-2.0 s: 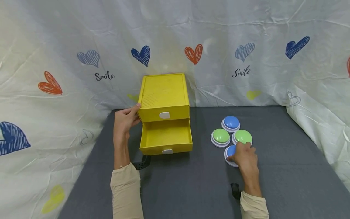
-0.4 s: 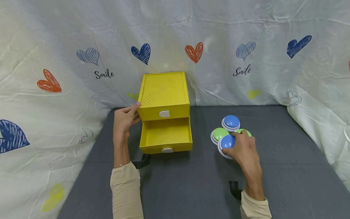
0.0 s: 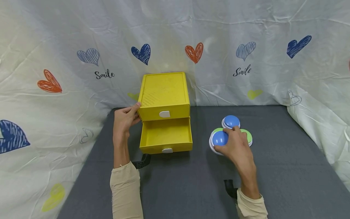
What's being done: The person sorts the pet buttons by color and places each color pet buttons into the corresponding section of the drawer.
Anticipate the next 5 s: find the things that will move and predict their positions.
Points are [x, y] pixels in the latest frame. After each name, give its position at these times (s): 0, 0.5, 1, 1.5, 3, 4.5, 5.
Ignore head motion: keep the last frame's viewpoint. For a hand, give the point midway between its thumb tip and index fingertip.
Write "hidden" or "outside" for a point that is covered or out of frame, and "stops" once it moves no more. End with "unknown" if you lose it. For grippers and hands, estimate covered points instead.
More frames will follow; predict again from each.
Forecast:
blue pet button: [220, 141] [208, 133] [194, 129] [176, 128] [154, 139] stops
right hand: [208, 137] [196, 130] [182, 126] [164, 126] [142, 139] [193, 120] [212, 119]

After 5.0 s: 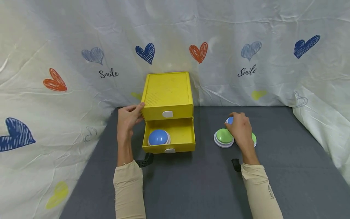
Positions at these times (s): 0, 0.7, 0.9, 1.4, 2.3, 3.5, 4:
blue pet button: [234, 123] [233, 123] [233, 123] [233, 123] [230, 120] [211, 126] [192, 126]
right hand: [215, 119] [219, 119] [218, 121] [219, 120] [216, 117] [196, 123] [179, 125]

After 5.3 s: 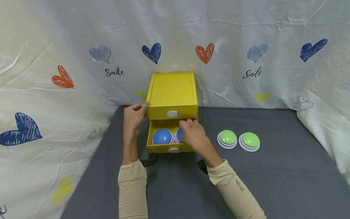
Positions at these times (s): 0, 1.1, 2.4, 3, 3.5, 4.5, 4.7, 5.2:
blue pet button: [184, 136] [185, 127] hidden hidden hidden hidden hidden hidden
yellow drawer with white handle: [173, 137] [174, 131] [175, 123] stops
yellow drawer with white handle: hidden hidden [174, 139] [175, 148] stops
right hand: [170, 135] [167, 138] [170, 142] [165, 166] [189, 139] [215, 134] stops

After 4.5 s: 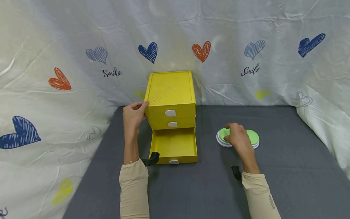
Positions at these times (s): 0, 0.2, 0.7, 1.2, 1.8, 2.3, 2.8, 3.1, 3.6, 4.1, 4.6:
green pet button: [226, 136] [226, 137] [226, 136] [226, 136] [224, 132] [213, 132] [199, 137] [190, 138] [173, 145] [165, 147] [162, 149]
right hand: [213, 132] [213, 133] [212, 134] [212, 133] [210, 128] [200, 129] [186, 134] [177, 137] [160, 143] [153, 147] [151, 148]

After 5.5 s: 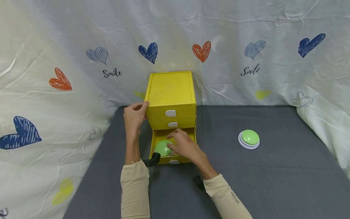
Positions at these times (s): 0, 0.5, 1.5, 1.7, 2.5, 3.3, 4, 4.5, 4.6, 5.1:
green pet button: [249, 139] [249, 139] [249, 139] [249, 138] [247, 136] [241, 132] [218, 134] [196, 139] [192, 140] [183, 144]
right hand: [157, 141] [185, 133] [235, 134] [235, 135] [233, 132] [226, 129] [204, 131] [183, 137] [179, 138] [169, 143]

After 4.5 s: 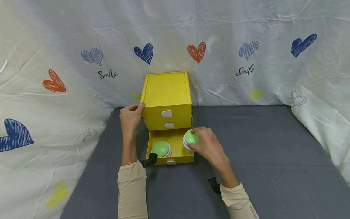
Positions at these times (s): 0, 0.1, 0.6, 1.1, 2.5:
green pet button: [192, 139] [188, 140] [179, 144] [181, 147] [182, 147]
right hand: [179, 137] [175, 139] [166, 143] [168, 147] [166, 160]

